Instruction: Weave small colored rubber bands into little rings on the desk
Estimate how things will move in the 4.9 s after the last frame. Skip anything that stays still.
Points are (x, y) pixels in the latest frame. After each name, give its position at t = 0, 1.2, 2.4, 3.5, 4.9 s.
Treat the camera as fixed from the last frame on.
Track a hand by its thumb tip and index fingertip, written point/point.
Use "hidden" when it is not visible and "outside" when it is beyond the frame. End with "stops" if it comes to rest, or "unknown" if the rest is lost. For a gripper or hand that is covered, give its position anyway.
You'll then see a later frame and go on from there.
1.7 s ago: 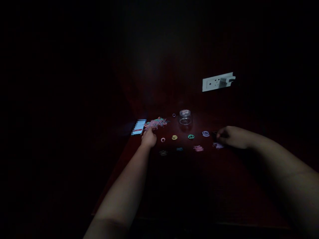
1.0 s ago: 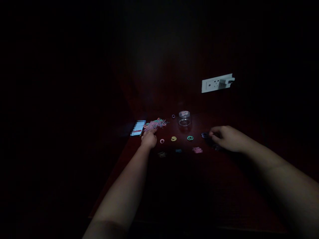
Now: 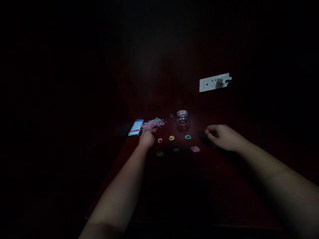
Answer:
left hand: (154, 134)/(156, 131) (185, 141)/(184, 142) (187, 142)/(187, 141) (187, 143)/(187, 143) (189, 142)/(188, 143)
right hand: (206, 134)/(207, 138) (193, 144)/(191, 140) (194, 142)/(194, 143) (195, 142)/(196, 144) (195, 143)/(198, 146)

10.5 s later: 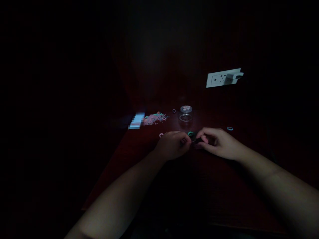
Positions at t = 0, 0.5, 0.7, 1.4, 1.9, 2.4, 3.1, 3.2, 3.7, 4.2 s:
left hand: (189, 143)/(189, 143) (190, 145)/(191, 145) (190, 145)/(191, 145) (188, 144)/(189, 145) (185, 141)/(186, 142) (155, 126)/(156, 124) (159, 127)/(160, 126) (160, 127)/(160, 126) (160, 126)/(161, 125) (153, 129)/(155, 126)
right hand: (199, 143)/(197, 141) (197, 143)/(196, 143) (198, 144)/(198, 145) (201, 143)/(200, 146) (202, 144)/(199, 145) (199, 149)/(196, 142) (197, 147)/(197, 148) stops

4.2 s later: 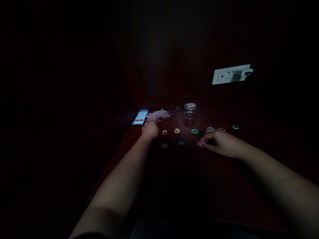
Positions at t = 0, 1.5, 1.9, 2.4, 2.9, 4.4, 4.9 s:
small pink rubber band: hidden hidden (184, 126) (198, 137) (198, 136) (198, 139) (198, 139)
left hand: (157, 126)/(158, 123) (157, 121)/(158, 120) (179, 126)/(180, 126) (194, 137)/(193, 136) (195, 138)/(196, 136) (195, 139)/(193, 139) (196, 142)/(194, 141)
right hand: (202, 145)/(199, 145) (202, 140)/(199, 140) (201, 139)/(197, 134) (200, 138)/(199, 140) (201, 137)/(200, 139) (200, 139)/(200, 138) (200, 139)/(201, 142)

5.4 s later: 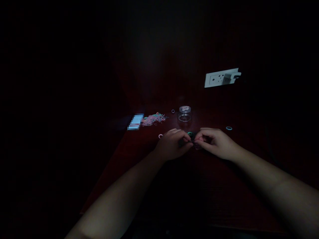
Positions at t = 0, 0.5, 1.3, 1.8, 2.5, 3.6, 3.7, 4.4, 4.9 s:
right hand: (195, 141)/(197, 145) (195, 142)/(196, 145) (196, 142)/(197, 144) (195, 142)/(197, 144) (195, 143)/(194, 144) (196, 142)/(193, 140) (196, 141)/(193, 139) (195, 142)/(197, 145) (196, 142)/(199, 146)

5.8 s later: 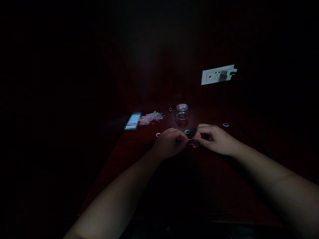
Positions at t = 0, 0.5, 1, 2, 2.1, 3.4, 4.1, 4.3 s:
left hand: (186, 141)/(186, 141) (185, 141)/(185, 141) (180, 136)/(180, 137) (153, 127)/(154, 123) stops
right hand: (195, 139)/(196, 143) (198, 139)/(197, 142) (199, 139)/(197, 142) (207, 127)/(200, 128) (209, 125)/(202, 125) (198, 138)/(194, 140) (200, 135)/(199, 138) (212, 133)/(210, 135)

